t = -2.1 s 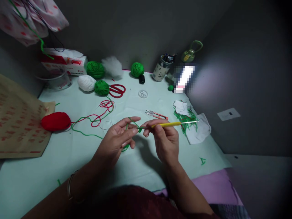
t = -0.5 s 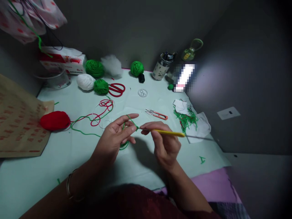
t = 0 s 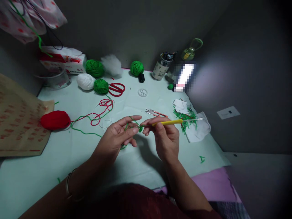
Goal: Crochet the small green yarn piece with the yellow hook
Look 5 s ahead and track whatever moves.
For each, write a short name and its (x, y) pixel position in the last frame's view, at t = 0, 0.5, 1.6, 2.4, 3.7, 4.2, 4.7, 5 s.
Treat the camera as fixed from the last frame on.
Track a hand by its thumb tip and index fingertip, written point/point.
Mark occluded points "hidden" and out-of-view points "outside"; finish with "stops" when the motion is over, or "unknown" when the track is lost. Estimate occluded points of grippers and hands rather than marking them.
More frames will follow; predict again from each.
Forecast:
yellow-handled crochet hook: (169, 122) (167, 140) (159, 122) (161, 121) (152, 153) (165, 129) (148, 152) (159, 141)
left hand: (141, 127)/(142, 117) (140, 126)/(142, 119) (139, 125)/(140, 119) (140, 125)/(138, 114) (138, 126)/(136, 113) (141, 127)/(141, 117) (139, 125)/(140, 114) (139, 127)/(139, 115)
right hand: (156, 123)/(149, 124) (150, 132)/(141, 128) (152, 122)/(146, 121) (155, 119)/(150, 119) (142, 136)/(134, 130) (149, 126)/(143, 123) (140, 137)/(134, 129) (143, 131)/(137, 126)

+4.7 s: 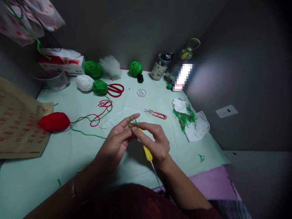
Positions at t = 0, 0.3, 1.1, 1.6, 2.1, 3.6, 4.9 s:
yellow-handled crochet hook: (147, 152) (158, 140) (165, 120) (174, 128) (165, 133) (172, 125) (173, 126)
right hand: (139, 137)/(133, 129) (142, 131)/(136, 126) (155, 123)/(148, 123) (156, 127)/(148, 125) (149, 129)/(143, 124) (155, 124)/(148, 123) (155, 125)/(149, 123)

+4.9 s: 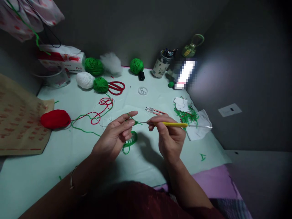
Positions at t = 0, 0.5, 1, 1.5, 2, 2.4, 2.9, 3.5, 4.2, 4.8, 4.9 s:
yellow-handled crochet hook: (174, 125) (173, 122) (172, 123) (172, 123) (167, 123) (166, 121) (167, 125) (168, 127) (168, 127) (168, 139) (169, 126)
left hand: (137, 122)/(138, 113) (138, 121)/(138, 115) (138, 123)/(138, 117) (139, 123)/(137, 118) (143, 126)/(135, 108) (143, 126)/(132, 107) (140, 127)/(127, 104) (140, 127)/(129, 104) (139, 126)/(137, 110) stops
right hand: (156, 123)/(149, 121) (159, 122)/(153, 121) (158, 121)/(151, 121) (157, 122)/(150, 122) (153, 123)/(148, 123) (154, 122)/(148, 121) (153, 123)/(148, 123) (151, 124)/(146, 123) (152, 126)/(146, 124) (147, 131)/(140, 127) (155, 125)/(147, 124)

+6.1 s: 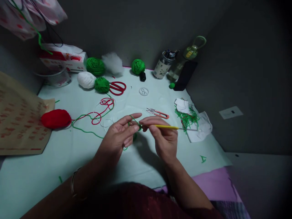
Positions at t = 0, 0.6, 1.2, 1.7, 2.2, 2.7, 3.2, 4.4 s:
yellow-handled crochet hook: (166, 127) (152, 151) (163, 138) (169, 128) (168, 124) (175, 124) (168, 145) (166, 128)
right hand: (152, 124)/(145, 123) (145, 134)/(137, 130) (148, 130)/(143, 124) (153, 125)/(147, 123) (154, 124)/(149, 122) (161, 123)/(154, 122) (147, 136)/(140, 132) (151, 126)/(147, 125)

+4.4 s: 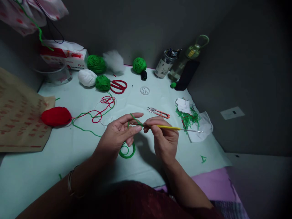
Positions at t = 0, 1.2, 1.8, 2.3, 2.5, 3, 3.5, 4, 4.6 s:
yellow-handled crochet hook: (167, 128) (154, 147) (170, 123) (175, 123) (175, 123) (175, 123) (173, 125) (168, 128) (172, 122)
left hand: (144, 127)/(142, 114) (144, 125)/(145, 114) (142, 124)/(142, 117) (140, 123)/(140, 121) (141, 123)/(140, 122) (140, 123)/(139, 123) (142, 124)/(139, 124) (147, 130)/(139, 112) (142, 125)/(142, 112)
right hand: (152, 126)/(148, 124) (145, 130)/(140, 125) (157, 121)/(152, 118) (160, 121)/(155, 121) (161, 121)/(155, 120) (160, 122)/(155, 121) (156, 123)/(151, 122) (150, 124)/(147, 122) (159, 121)/(153, 120)

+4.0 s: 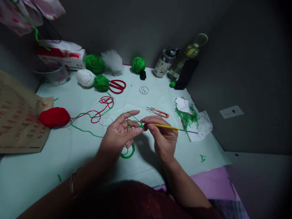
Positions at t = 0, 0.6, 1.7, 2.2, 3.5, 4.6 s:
yellow-handled crochet hook: (167, 127) (171, 121) (168, 139) (168, 125) (169, 120) (167, 119)
left hand: (146, 130)/(138, 112) (141, 125)/(141, 111) (139, 128)/(140, 117) (142, 127)/(140, 112) (140, 127)/(144, 117) (142, 126)/(140, 115)
right hand: (148, 123)/(146, 122) (157, 120)/(152, 120) (147, 134)/(141, 129) (152, 124)/(146, 122) (160, 119)/(154, 120) (159, 120)/(152, 121)

